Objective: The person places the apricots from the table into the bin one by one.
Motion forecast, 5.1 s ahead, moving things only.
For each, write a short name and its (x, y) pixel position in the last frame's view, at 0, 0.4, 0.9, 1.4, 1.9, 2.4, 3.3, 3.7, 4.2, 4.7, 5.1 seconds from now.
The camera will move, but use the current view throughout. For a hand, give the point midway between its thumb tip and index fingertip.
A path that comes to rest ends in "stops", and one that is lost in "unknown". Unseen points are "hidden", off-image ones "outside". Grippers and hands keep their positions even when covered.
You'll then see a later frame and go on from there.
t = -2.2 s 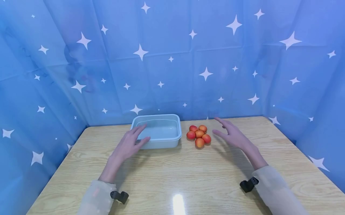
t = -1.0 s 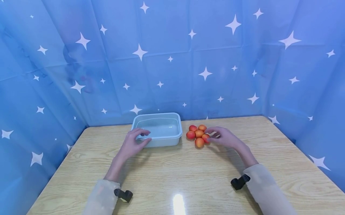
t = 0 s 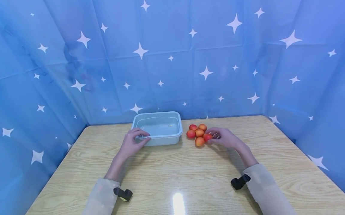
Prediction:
red apricot: (208, 137) (208, 133) (206, 129) (201, 127) (194, 125) (188, 124) (162, 135) stops
right hand: (211, 138) (212, 133) (210, 130) (204, 127) (198, 126) (192, 125) (184, 127) (186, 127) (189, 128) (195, 130) (199, 133)

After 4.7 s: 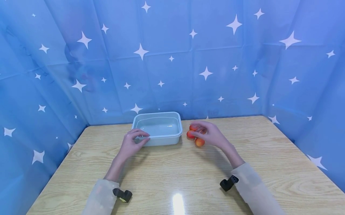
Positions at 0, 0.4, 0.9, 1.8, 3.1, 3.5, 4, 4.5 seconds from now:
orange-red apricot: (199, 142) (199, 142) (199, 142) (200, 142) (190, 128) (185, 126) (179, 125) (161, 131)
right hand: (195, 130) (199, 133) (202, 138) (203, 143) (194, 128) (189, 127) (183, 126) (180, 128)

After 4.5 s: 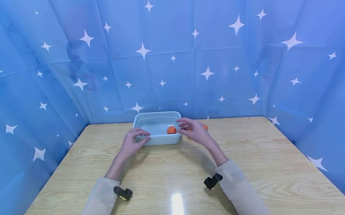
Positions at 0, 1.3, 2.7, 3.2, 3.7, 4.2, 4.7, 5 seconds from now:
right hand: (181, 127) (190, 125) (203, 127) (202, 131) (202, 135) (203, 134) (203, 130) (202, 127)

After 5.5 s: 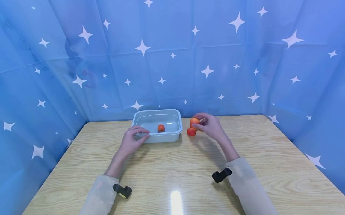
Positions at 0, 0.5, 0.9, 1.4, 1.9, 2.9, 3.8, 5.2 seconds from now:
orange-red apricot: (195, 122) (187, 122) (182, 122) (163, 131) stops
right hand: (197, 122) (190, 122) (185, 123) (183, 124) (184, 120) (198, 115) (205, 123) (206, 121)

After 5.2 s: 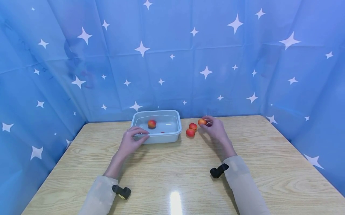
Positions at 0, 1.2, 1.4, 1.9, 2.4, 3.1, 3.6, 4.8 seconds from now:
orange apricot: (202, 122) (188, 117) (184, 118) (176, 123) (173, 131) stops
right hand: (205, 122) (191, 117) (187, 119) (180, 124) (181, 123) (186, 119) (188, 119) (193, 128)

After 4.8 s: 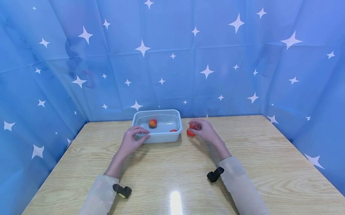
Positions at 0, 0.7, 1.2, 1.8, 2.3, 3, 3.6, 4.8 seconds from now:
red apricot: (191, 133) (190, 133) (190, 134) (189, 129) (188, 122) (183, 121) (165, 131) (165, 131)
right hand: (193, 127) (193, 133) (193, 135) (192, 129) (191, 123) (186, 122) (181, 124) (190, 118)

